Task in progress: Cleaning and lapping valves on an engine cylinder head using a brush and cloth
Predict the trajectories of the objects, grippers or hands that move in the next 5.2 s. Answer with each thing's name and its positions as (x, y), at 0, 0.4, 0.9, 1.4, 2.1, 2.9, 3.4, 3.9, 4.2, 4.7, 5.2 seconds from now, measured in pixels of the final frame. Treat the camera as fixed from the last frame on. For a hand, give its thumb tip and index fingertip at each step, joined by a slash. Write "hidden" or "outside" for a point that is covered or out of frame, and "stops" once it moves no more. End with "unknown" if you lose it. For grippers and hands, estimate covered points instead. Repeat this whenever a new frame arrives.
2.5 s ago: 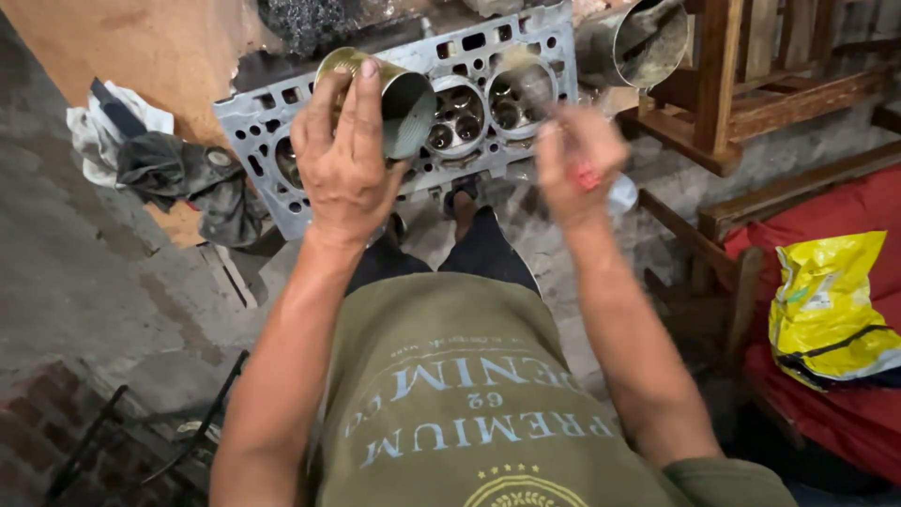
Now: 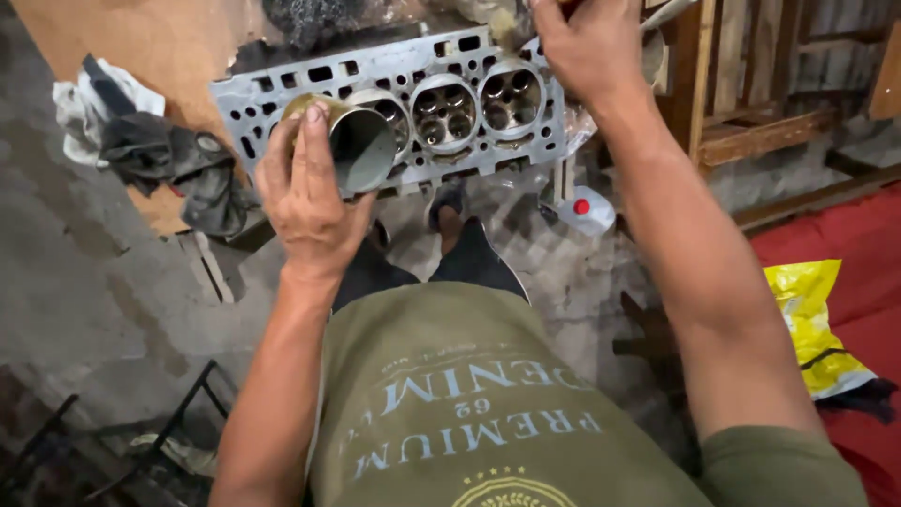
gold tin can: (342, 142) (304, 163) (246, 195) (143, 219) (159, 226) (164, 242) (216, 285) (288, 282) (273, 253) (193, 239) (134, 133)
paintbrush with red-tipped handle: (532, 17) (514, 23) (399, 62) (381, 106) (295, 177) (343, 218) (312, 219) (333, 314) (400, 215) (303, 173) (310, 149)
left hand: (364, 180)/(311, 119) (322, 182)/(264, 144) (275, 204)/(198, 181) (206, 244)/(73, 211) (200, 219)/(97, 215) (216, 235)/(97, 236) (263, 290)/(154, 290) (311, 283)/(261, 271) (296, 240)/(240, 251) (247, 241)/(112, 244) (182, 137)/(42, 114)
right hand: outside/(556, 8) (502, 13)/(519, 31) (386, 56)/(383, 67) (372, 94)/(381, 102) (285, 166)/(288, 175) (346, 217)/(345, 224) (301, 222)/(315, 223) (310, 315)/(301, 304) (397, 206)/(395, 204) (293, 165)/(301, 175) (297, 153)/(300, 162)

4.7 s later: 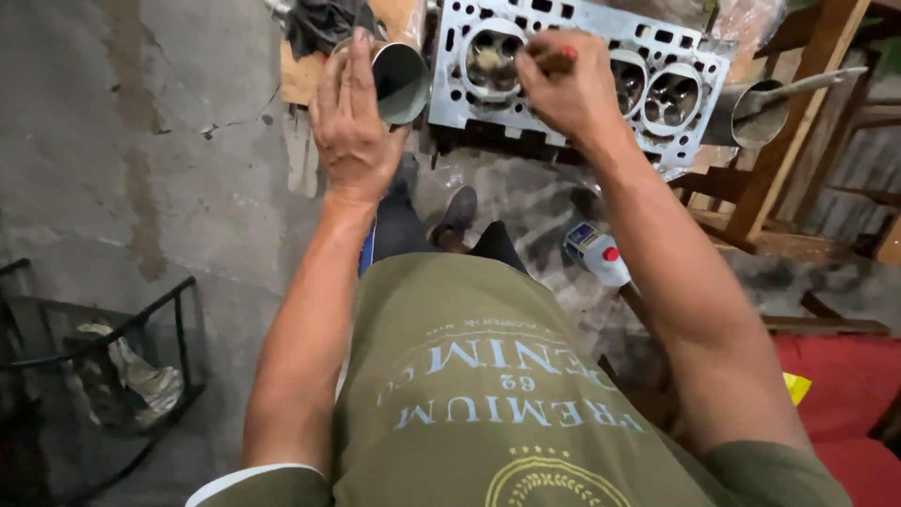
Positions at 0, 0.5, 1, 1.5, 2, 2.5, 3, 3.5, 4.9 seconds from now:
gold tin can: (389, 82) outside hidden hidden hidden hidden hidden hidden hidden
paintbrush with red-tipped handle: (527, 59) (541, 41) (554, 55) (539, 59) (538, 17) (542, 50) (544, 64) (549, 61) (523, 69)
dark grey rag: (324, 24) (324, 24) (324, 24) (324, 24) (324, 24) (324, 24) (324, 24) (354, 48) (324, 93)
left hand: (408, 116)/(352, 39) outside outside unknown
right hand: (525, 47)/(522, 61) (527, 40)/(522, 52) (546, 41)/(543, 60) (534, 41)/(528, 52) (541, 10)/(534, 24) (531, 51)/(529, 60) (531, 51)/(539, 71) (545, 47)/(544, 63) (524, 63)/(519, 72)

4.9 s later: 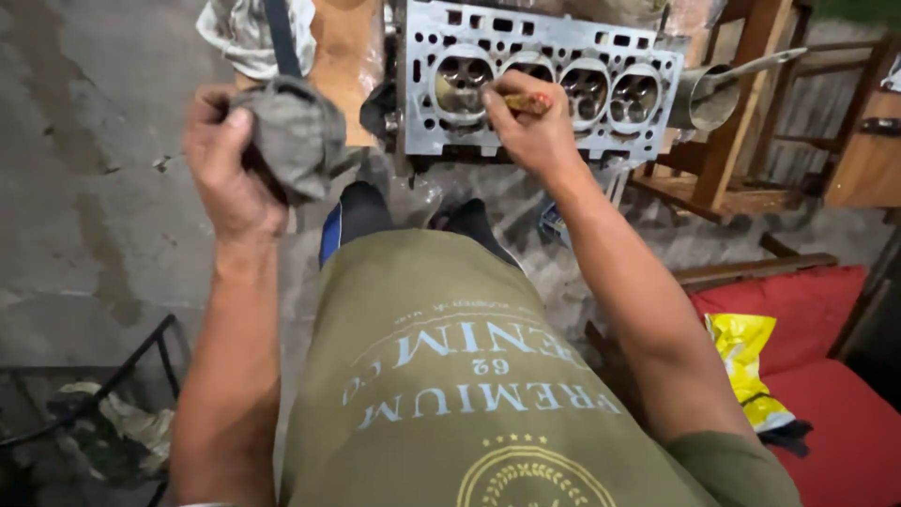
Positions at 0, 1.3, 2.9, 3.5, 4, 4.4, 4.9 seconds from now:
paintbrush with red-tipped handle: (493, 99) (742, 49) hidden hidden hidden hidden hidden
dark grey rag: (290, 135) (360, 230) (559, 234) (553, 291) (568, 288) (501, 225) (439, 117)
left hand: (248, 120)/(242, 109) (401, 266)/(384, 260) (592, 299)/(615, 296) (607, 334)/(615, 303) (577, 325)/(569, 320) (447, 268)/(433, 242) (363, 145)/(359, 88)
right hand: (494, 93)/(490, 102) (660, 19)/(662, 19) (700, 261)/(705, 238) (602, 349)/(598, 316) (637, 329)/(635, 318) (557, 325)/(557, 315) (408, 111)/(406, 105)

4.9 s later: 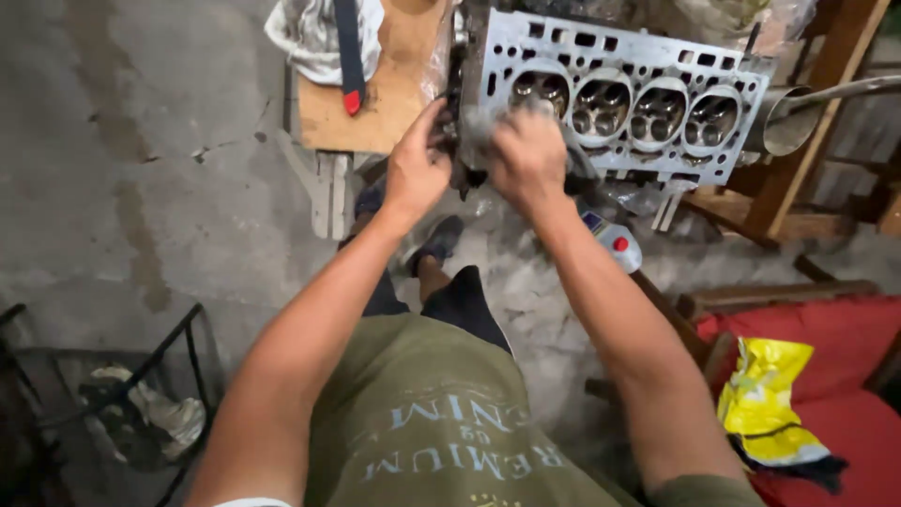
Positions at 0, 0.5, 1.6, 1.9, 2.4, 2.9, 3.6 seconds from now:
dark grey rag: (507, 135) (522, 99) (857, 260) outside outside outside outside
left hand: (440, 162)/(444, 106) (446, 117)/(449, 78) (735, 298)/(761, 203) (787, 282)/(805, 259) outside outside outside
right hand: (497, 134)/(495, 128) (498, 120)/(512, 94) outside outside outside unknown

